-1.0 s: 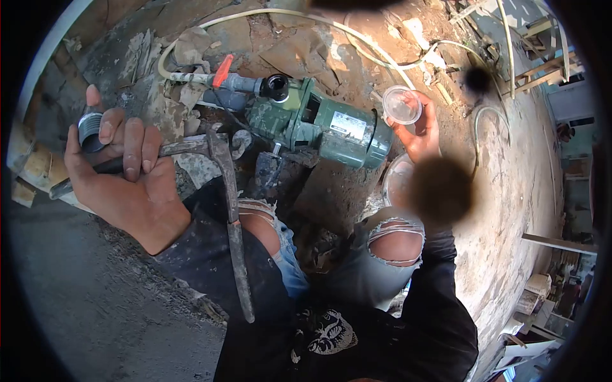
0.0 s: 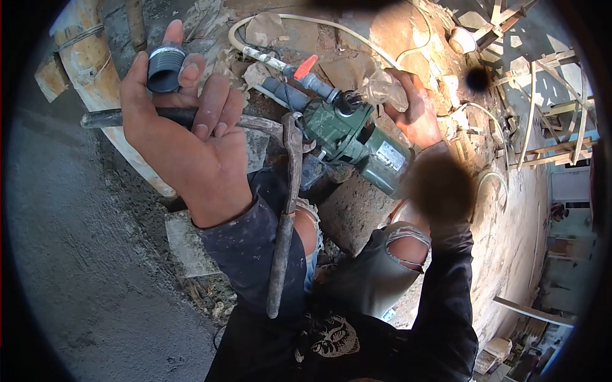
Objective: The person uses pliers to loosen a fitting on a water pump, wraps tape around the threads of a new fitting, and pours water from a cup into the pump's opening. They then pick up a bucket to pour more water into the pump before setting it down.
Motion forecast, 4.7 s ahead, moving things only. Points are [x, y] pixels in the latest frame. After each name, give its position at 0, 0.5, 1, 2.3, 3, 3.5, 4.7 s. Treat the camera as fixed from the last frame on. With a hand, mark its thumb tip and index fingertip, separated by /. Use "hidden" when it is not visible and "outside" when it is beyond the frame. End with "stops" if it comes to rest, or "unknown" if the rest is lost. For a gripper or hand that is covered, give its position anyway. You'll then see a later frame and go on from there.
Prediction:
clear plastic cup: [384, 89] [386, 85] [419, 117] [411, 214] [416, 219] [462, 200] hidden
orange bucket: [402, 212] [402, 212] [402, 212] [402, 212] [410, 220] [458, 201] [406, 53]
long metal pliers: [291, 134] [293, 135] [299, 138] [317, 143] [333, 148] [335, 150] [301, 146]
gray threaded pipe fitting: [165, 69] [166, 69] [167, 71] [289, 46] [300, 50] [254, 50] [163, 65]
left hand: [139, 69]/[187, 22] [140, 69]/[188, 20] [141, 66]/[191, 21] [313, 36]/[317, 9] [311, 37]/[330, 12] [245, 30]/[295, 3] [125, 59]/[188, 8]
right hand: [388, 104]/[389, 70] [391, 99]/[390, 64] [391, 102]/[387, 71] [410, 217]/[406, 217] [420, 248]/[409, 248] [460, 239]/[454, 241] [450, 93]/[452, 105]

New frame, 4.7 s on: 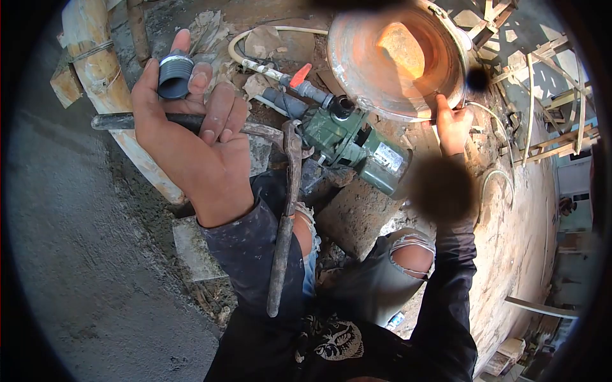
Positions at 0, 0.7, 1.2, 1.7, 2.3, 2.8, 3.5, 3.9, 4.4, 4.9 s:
orange bucket: [397, 57] [398, 50] [398, 47] [400, 46] [401, 44] [403, 44] [403, 43] [402, 42] [410, 48] [488, 164]
long metal pliers: [291, 139] [275, 146] [269, 151] [267, 155] [263, 161] [261, 164] [258, 170] [251, 178] [277, 165] [329, 134]
gray threaded pipe fitting: [175, 76] [160, 85] [154, 90] [150, 93] [144, 99] [141, 101] [138, 107] [129, 113] [151, 100] [224, 65]
left hand: [144, 71]/[192, 30] [131, 86]/[176, 37] [125, 93]/[170, 41] [122, 96]/[168, 43] [117, 106]/[160, 47] [113, 107]/[155, 48] [107, 111]/[149, 51] [101, 114]/[146, 50] [121, 101]/[167, 44] [203, 50]/[243, 22]
right hand: [439, 89]/[442, 102] [438, 84]/[443, 95] [439, 77]/[442, 97] [443, 76]/[448, 86] [445, 75]/[447, 87] [448, 75]/[452, 88] [451, 75]/[455, 78] [451, 78]/[457, 83] [459, 88]/[461, 87] [507, 182]/[508, 180]

